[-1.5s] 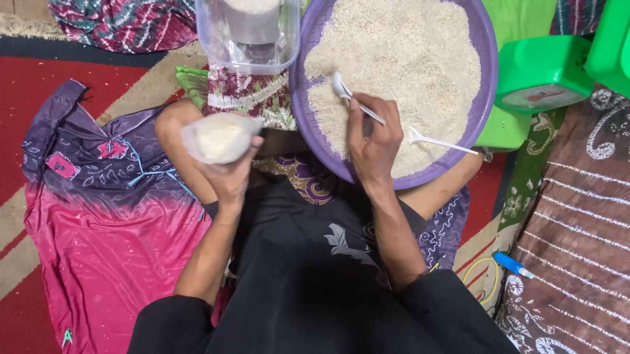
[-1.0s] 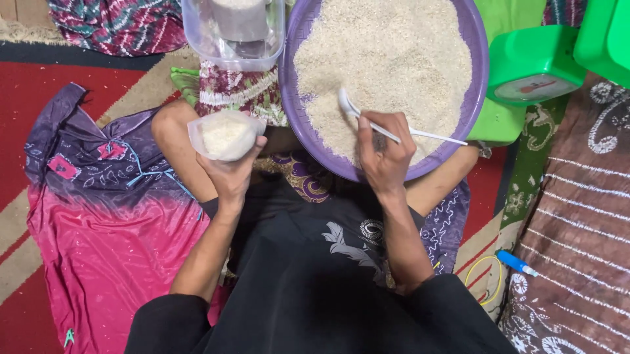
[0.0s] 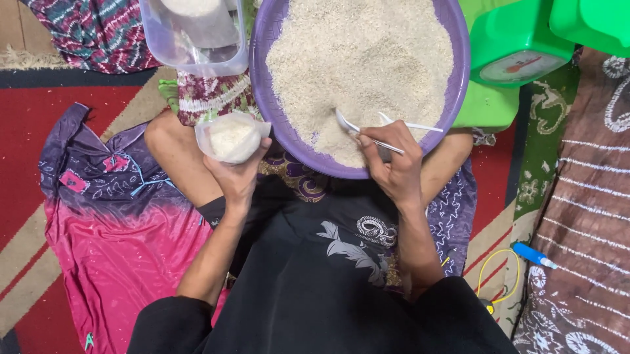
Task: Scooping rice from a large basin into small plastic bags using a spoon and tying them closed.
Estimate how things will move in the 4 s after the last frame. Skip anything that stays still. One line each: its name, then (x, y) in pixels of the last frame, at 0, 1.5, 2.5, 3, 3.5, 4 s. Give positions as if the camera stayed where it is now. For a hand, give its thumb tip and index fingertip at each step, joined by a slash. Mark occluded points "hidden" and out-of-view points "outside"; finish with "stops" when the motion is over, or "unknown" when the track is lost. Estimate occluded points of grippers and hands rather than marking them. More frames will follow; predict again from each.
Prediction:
small clear plastic bag of rice: (231, 138) (223, 131) (220, 127) (222, 129) (209, 137) (207, 139)
white plastic spoon: (364, 135) (279, 68) (274, 82) (261, 84) (246, 86) (249, 84)
left hand: (268, 151)/(230, 133) (262, 135)/(222, 109) (260, 129)/(220, 105) (260, 135)/(222, 109) (252, 133)/(214, 115) (248, 136)/(210, 119)
right hand: (363, 135)/(361, 133) (297, 70)/(298, 74) (285, 90)/(285, 91) (277, 98)/(279, 80) (261, 98)/(260, 89) (269, 95)/(270, 92)

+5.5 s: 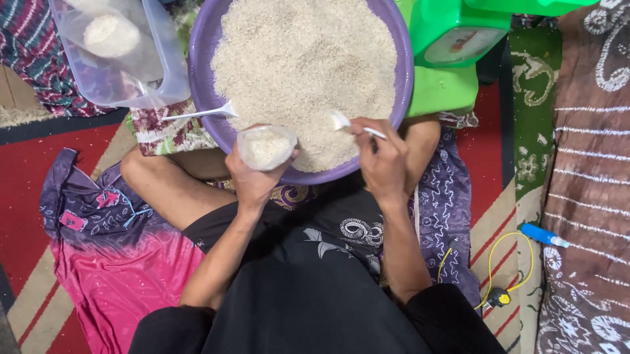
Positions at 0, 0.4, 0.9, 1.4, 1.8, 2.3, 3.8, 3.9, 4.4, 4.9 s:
small clear plastic bag of rice: (266, 148) (263, 147) (259, 146) (248, 141) (260, 143) (251, 141) (259, 153) (254, 152) (257, 155) (251, 153)
white plastic spoon: (358, 127) (376, 145) (392, 142) (381, 120) (354, 127) (352, 131) (340, 136) (361, 132) (365, 135) (356, 130)
left hand: (299, 152)/(265, 127) (298, 152)/(261, 126) (296, 155)/(260, 128) (284, 148)/(249, 127) (294, 155)/(262, 130) (284, 153)/(257, 125) (289, 161)/(263, 134) (287, 160)/(258, 135) (286, 164)/(264, 136) (277, 164)/(258, 135)
right hand: (355, 126)/(349, 128) (375, 136)/(371, 145) (399, 131)/(390, 141) (397, 111)/(382, 119) (360, 121)/(352, 127) (349, 128)/(343, 131) (344, 132)/(338, 142) (363, 129)/(356, 135) (369, 127)/(359, 136) (358, 124)/(353, 135)

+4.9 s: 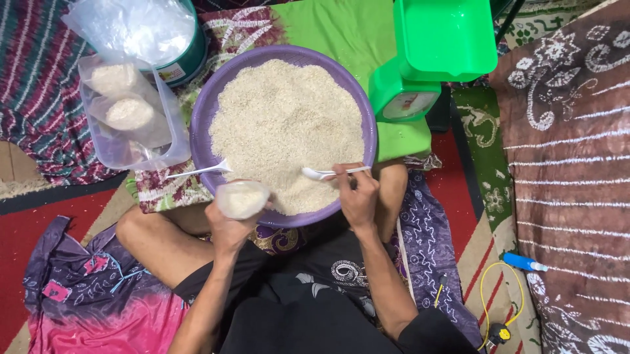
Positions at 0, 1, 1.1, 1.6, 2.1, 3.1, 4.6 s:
small clear plastic bag of rice: (241, 200) (245, 190) (262, 196) (253, 192) (272, 196) (244, 185) (259, 188)
white plastic spoon: (334, 172) (352, 166) (341, 171) (340, 180) (346, 172) (354, 170) (361, 162)
left hand: (265, 208)/(247, 183) (274, 203)/(248, 180) (288, 209)/(266, 181) (283, 203)/(257, 178) (296, 207)/(274, 178) (281, 191)/(247, 168) (288, 198)/(257, 172)
right hand: (336, 167)/(332, 177) (362, 160)/(351, 166) (348, 167)/(341, 173) (338, 179)/(333, 183) (345, 171)/(338, 174) (360, 166)/(352, 169) (373, 157)/(365, 157)

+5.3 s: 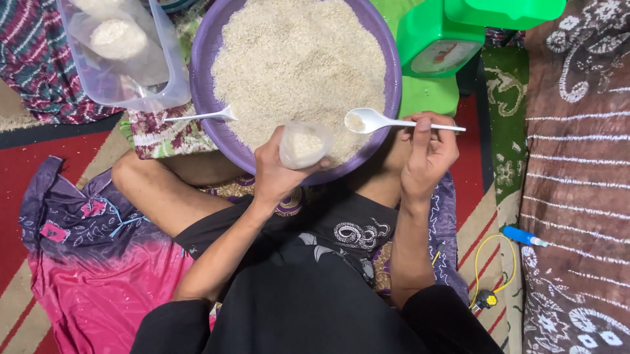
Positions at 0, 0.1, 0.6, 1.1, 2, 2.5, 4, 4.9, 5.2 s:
small clear plastic bag of rice: (304, 146) (312, 145) (314, 145) (319, 154) (318, 163) (317, 158) (315, 163) (316, 154) (317, 154)
white plastic spoon: (398, 123) (394, 125) (411, 122) (385, 130) stops
left hand: (333, 166)/(304, 131) (335, 164)/(308, 131) (333, 157)/(308, 127) (329, 158)/(315, 135) (329, 174)/(321, 147) (327, 180)/(321, 144) (305, 177)/(307, 146) (307, 173)/(306, 141) (307, 172)/(307, 139)
right hand: (425, 118)/(410, 116) (421, 119)/(407, 118) (430, 124)/(413, 123) (382, 141)/(389, 132) (339, 157)/(349, 165) (324, 177)/(318, 143) (323, 175)/(321, 145) (326, 169)/(325, 140) (327, 170)/(327, 141)

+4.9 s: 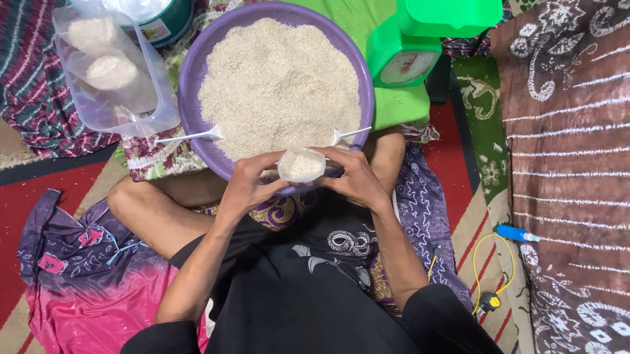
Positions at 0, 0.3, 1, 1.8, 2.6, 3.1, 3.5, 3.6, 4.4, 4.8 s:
small clear plastic bag of rice: (301, 165) (302, 165) (303, 166) (311, 159) (310, 146) (315, 147) (309, 145) stops
left hand: (294, 184)/(291, 154) (294, 183)/(292, 152) (292, 183)/(289, 153) (299, 171)/(297, 147) (299, 160)/(297, 130) (302, 161)/(299, 130) (291, 161)/(290, 127) (289, 158)/(297, 138) (287, 142)/(288, 125) (288, 137)/(287, 141)
right hand: (312, 180)/(308, 152) (313, 180)/(311, 153) (315, 179)/(312, 156) (315, 171)/(311, 147) (310, 161)/(312, 126) (313, 161)/(314, 131) (323, 163)/(321, 127) (328, 159)/(319, 140) (334, 144)/(336, 104) (323, 133)/(324, 136)

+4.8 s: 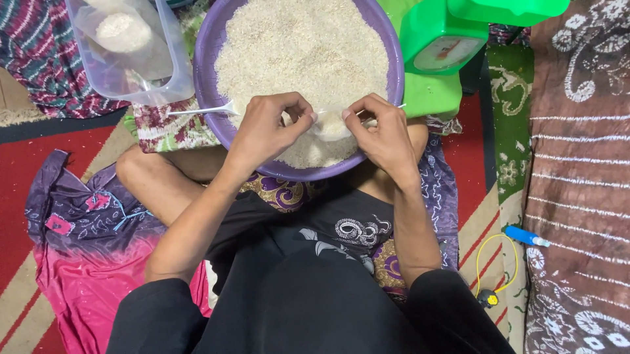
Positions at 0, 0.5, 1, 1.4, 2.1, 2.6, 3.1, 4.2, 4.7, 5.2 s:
small clear plastic bag of rice: (331, 124) (335, 123) (333, 123) (326, 120) (331, 120) (328, 125) (326, 124) (318, 132) (326, 132) (325, 128)
left hand: (309, 115)/(308, 119) (312, 111)/(315, 100) (309, 113)/(319, 108) (295, 98)/(302, 88) (310, 111)/(298, 110) (306, 116)/(294, 115) (293, 114)/(291, 110) (303, 136)/(304, 135) (309, 124)/(312, 125) (318, 128)/(295, 149)
right hand: (346, 115)/(347, 118) (354, 110)/(369, 105) (357, 114)/(355, 110) (355, 111)/(348, 105) (361, 111)/(359, 110) (361, 126)/(356, 124) (363, 125)/(359, 125) (325, 143)/(321, 142) (326, 148)/(326, 146) (323, 152)/(324, 152)

